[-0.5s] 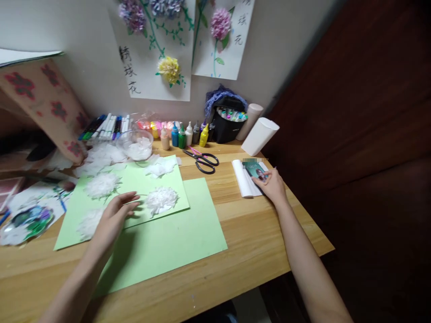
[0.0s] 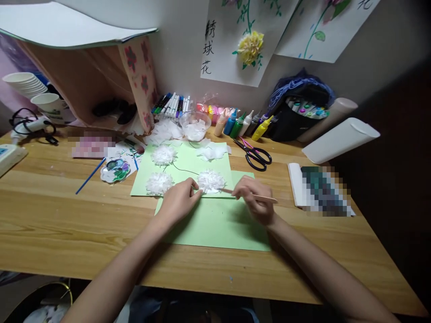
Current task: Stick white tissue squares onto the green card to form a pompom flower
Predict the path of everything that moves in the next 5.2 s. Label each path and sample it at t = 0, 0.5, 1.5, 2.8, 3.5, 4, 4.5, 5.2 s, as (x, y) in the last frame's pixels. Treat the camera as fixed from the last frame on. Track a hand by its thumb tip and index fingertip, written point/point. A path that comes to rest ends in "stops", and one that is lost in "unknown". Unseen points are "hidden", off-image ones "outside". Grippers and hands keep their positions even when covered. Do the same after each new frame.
wooden craft stick: (248, 195) (212, 178) (217, 176) (218, 151) (219, 145) (231, 177) (237, 202) (234, 200)
white tissue square: hidden hidden hidden (206, 152) (206, 150) (209, 184) (213, 193) (213, 189)
left hand: (201, 191)/(197, 192) (199, 197)/(196, 192) (199, 197)/(196, 192) (197, 181)/(193, 188) (195, 176)/(194, 183) (207, 184)/(207, 186) (208, 194)/(209, 197) (211, 186)/(211, 189)
right hand: (243, 185)/(237, 196) (202, 170)/(206, 188) (210, 167)/(211, 185) (213, 155)/(211, 156) (212, 151)/(214, 152) (215, 184)/(224, 184) (237, 198)/(235, 206) (234, 198)/(234, 206)

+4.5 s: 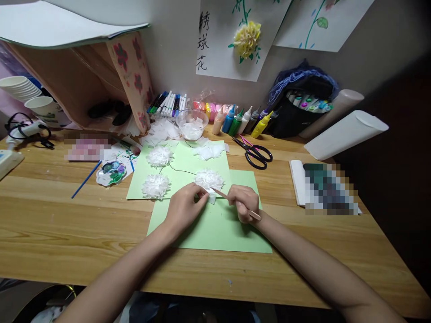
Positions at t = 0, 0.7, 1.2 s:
left hand: (206, 195)/(207, 198) (209, 187)/(209, 189) (202, 180)/(205, 180)

